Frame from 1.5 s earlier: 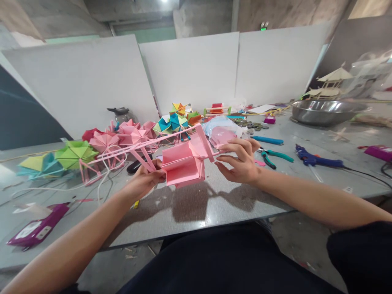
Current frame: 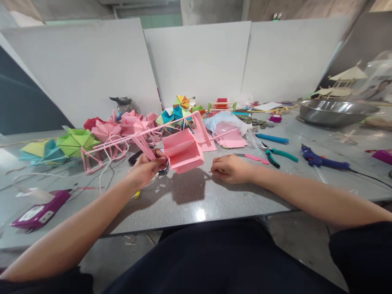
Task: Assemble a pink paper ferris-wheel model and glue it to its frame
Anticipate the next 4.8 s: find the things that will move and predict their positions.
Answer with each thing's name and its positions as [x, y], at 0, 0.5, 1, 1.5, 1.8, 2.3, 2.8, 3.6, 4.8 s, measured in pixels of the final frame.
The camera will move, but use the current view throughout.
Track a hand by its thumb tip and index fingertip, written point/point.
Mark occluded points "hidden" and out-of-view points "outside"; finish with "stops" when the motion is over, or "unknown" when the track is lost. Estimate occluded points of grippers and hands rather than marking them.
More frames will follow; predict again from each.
pink paper wheel model with frame: [175, 144] [175, 145] [170, 140] [170, 141] [173, 143] [174, 147] [170, 146] [177, 152] [180, 157]
left hand: [171, 161]/[162, 159] [170, 161]/[163, 159] [164, 156]/[159, 155] [166, 158]/[160, 157] [168, 161]/[160, 159] [168, 163]/[161, 162] [165, 160]/[158, 161] [171, 166]/[165, 167] [176, 170]/[169, 172]
right hand: [214, 173]/[212, 176] [203, 185]/[203, 189] [272, 203]/[282, 214] [234, 163]/[241, 167] [208, 143]/[209, 142] [221, 141]/[222, 151] [250, 123]/[246, 138] [209, 151]/[210, 154] [212, 153]/[214, 154]

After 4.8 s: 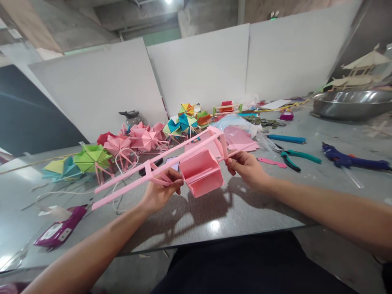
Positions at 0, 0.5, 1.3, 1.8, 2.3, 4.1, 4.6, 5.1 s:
right hand: [223, 160]/[225, 160] [233, 152]/[229, 162] [229, 151]/[229, 162] [230, 151]/[228, 160] [231, 149]/[228, 158] [215, 136]/[219, 145] unknown

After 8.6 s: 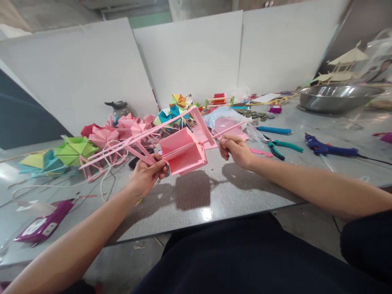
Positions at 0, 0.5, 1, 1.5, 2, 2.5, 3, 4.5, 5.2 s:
right hand: [218, 142]/[226, 150] [213, 147]/[213, 148] [217, 152]/[219, 154] [215, 147]/[221, 151] [212, 154]/[215, 140] [212, 152]/[218, 147] [212, 152]/[219, 148] [214, 151]/[223, 145] [216, 152]/[221, 147]

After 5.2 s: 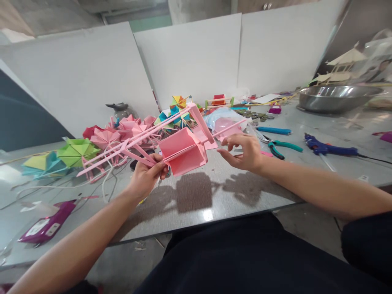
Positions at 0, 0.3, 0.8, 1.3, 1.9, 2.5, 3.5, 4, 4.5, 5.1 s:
pink paper wheel model with frame: [175, 147] [178, 150] [178, 151] [178, 148] [184, 139] [186, 147] [185, 153] stops
left hand: [170, 163]/[164, 165] [171, 165]/[166, 167] [173, 166]/[166, 169] [173, 164]/[167, 166] [178, 153]/[171, 154] [181, 162]/[176, 167] [181, 164]/[178, 168] unknown
right hand: [216, 153]/[221, 147] [215, 149]/[216, 140] [216, 151]/[217, 143] [212, 147]/[216, 138] [217, 139]/[222, 133] [218, 146]/[223, 140] [219, 146]/[222, 142] [224, 139]/[224, 142] stops

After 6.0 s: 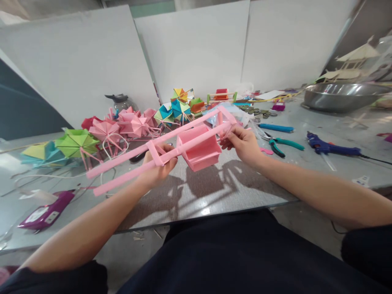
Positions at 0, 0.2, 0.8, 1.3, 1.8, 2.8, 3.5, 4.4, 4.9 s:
pink paper wheel model with frame: [187, 142] [188, 140] [191, 135] [192, 134] [192, 134] [193, 133] [194, 132] [195, 130] [197, 126]
right hand: [222, 132]/[224, 140] [222, 131]/[225, 139] [223, 129]/[227, 136] [224, 129]/[227, 136] [224, 129]/[227, 136] [226, 128]/[229, 135] [226, 127]/[230, 134] [227, 125]/[230, 131] [233, 120]/[234, 127]

